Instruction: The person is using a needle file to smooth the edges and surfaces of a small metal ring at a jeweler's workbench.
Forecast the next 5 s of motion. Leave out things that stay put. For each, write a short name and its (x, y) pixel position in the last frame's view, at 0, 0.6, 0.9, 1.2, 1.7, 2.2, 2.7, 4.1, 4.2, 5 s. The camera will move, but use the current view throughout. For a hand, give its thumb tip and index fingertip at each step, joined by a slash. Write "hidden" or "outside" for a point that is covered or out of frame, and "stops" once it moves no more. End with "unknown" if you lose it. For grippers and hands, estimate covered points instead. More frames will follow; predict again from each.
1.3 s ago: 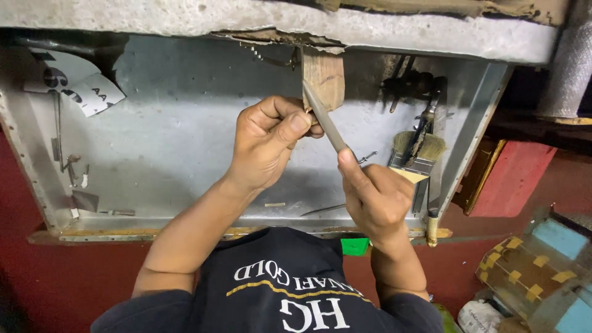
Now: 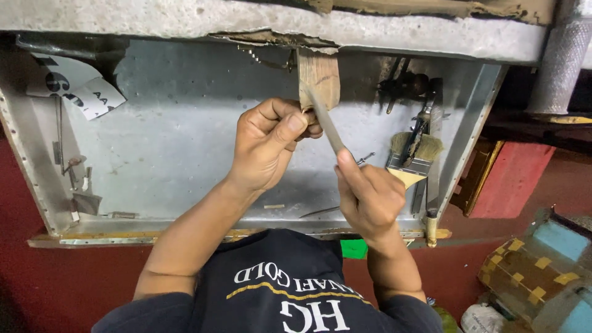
small metal ring: (308, 116) (310, 116) (308, 116) (308, 116) (310, 115) (310, 116) (307, 115) (307, 117) (309, 125) (310, 171)
pointed steel hand file: (335, 139) (339, 150) (336, 146) (330, 135) (342, 146) (339, 149) (331, 138) (338, 155) (357, 164) (345, 150)
left hand: (301, 120)/(303, 124) (302, 119)/(304, 124) (301, 119)/(303, 124) (301, 118)/(303, 124) (300, 117)/(302, 123) (301, 118)/(302, 124) (301, 116)/(303, 123) (303, 121)/(303, 126) (305, 134)/(296, 127) (316, 187)/(281, 156)
right hand: (345, 167)/(339, 153) (348, 173)/(340, 163) (346, 170)/(337, 158) (344, 159)/(333, 149) (352, 169)/(344, 159) (352, 176)/(344, 167) (350, 164)/(333, 154) (353, 173)/(338, 163) (358, 178)/(354, 169) (348, 171)/(349, 158)

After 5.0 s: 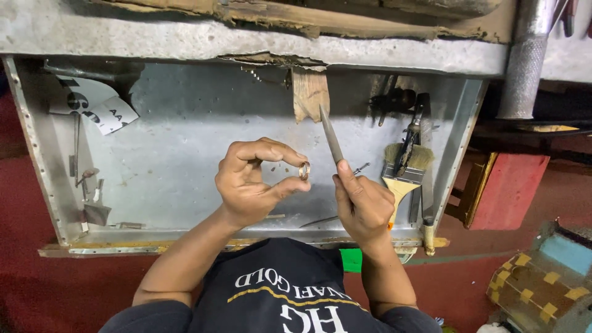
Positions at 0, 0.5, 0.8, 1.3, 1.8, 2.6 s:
small metal ring: (304, 171) (305, 172) (330, 193) (330, 198) (330, 197) (305, 129)
pointed steel hand file: (338, 155) (343, 153) (380, 133) (371, 176) (371, 171) (336, 153)
left hand: (310, 186)/(278, 158) (313, 184)/(293, 167) (333, 204)/(329, 197) (330, 201)/(331, 196) (330, 202)/(331, 192) (304, 140)/(303, 132)
right hand: (341, 176)/(341, 162) (344, 180)/(348, 167) (349, 172)/(367, 146) (334, 199)/(336, 192) (335, 197)/(339, 190) (337, 174)/(337, 153)

